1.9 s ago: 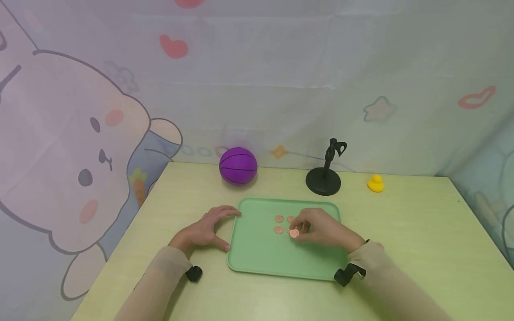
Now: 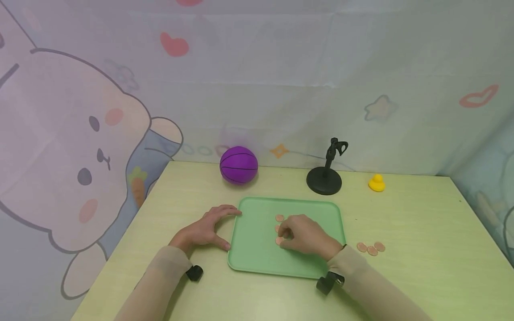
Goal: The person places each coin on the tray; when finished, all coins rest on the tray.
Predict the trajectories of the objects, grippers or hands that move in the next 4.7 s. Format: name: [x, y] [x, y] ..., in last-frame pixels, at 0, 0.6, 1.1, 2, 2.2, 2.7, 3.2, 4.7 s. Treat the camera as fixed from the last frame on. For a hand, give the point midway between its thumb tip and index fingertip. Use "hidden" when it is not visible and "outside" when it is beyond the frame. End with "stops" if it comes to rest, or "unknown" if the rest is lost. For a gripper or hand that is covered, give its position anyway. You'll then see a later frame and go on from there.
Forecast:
copper coin: [361, 247] [361, 247] [361, 247] [361, 247] [361, 247] [360, 245] [359, 244] [356, 232]
right hand: [277, 237] [301, 225] [328, 221] [348, 236] [350, 238] [351, 239] [350, 240] [346, 231]

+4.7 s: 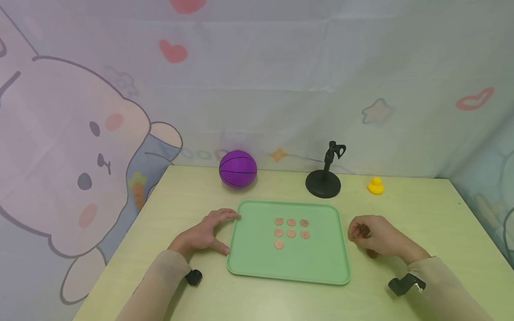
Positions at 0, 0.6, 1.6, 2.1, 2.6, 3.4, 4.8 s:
copper coin: [355, 235] [353, 237] [354, 229] [342, 227] [325, 229] [300, 240] [293, 245]
right hand: [345, 234] [341, 232] [344, 227] [333, 225] [318, 226] [293, 237] [290, 239]

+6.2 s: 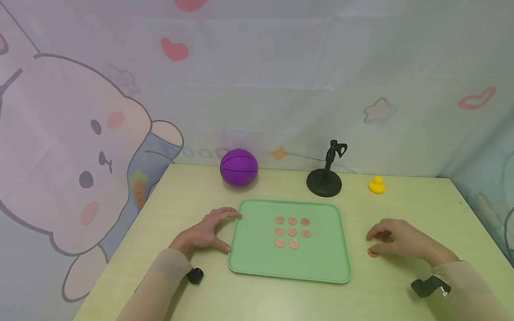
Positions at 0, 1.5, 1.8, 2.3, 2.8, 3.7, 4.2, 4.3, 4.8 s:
copper coin: [373, 252] [370, 248] [370, 249] [371, 247] [367, 240] stops

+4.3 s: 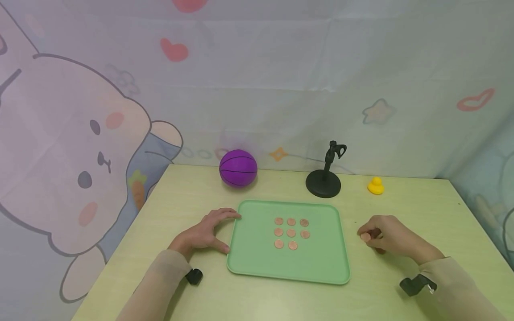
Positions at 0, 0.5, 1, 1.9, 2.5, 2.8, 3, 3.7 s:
copper coin: [365, 237] [366, 237] [361, 235] [324, 242] [309, 247] [309, 247] [308, 246] hidden
right hand: [352, 234] [358, 237] [349, 231] [316, 240] [304, 243] stops

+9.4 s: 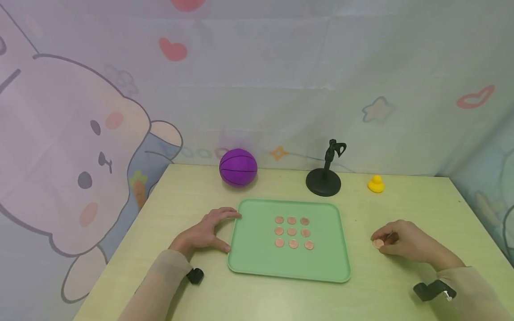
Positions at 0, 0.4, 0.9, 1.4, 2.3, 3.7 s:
copper coin: [378, 243] [378, 243] [371, 238] [345, 232] [290, 250] hidden
right hand: [364, 239] [364, 240] [359, 234] [336, 230] [286, 246] unknown

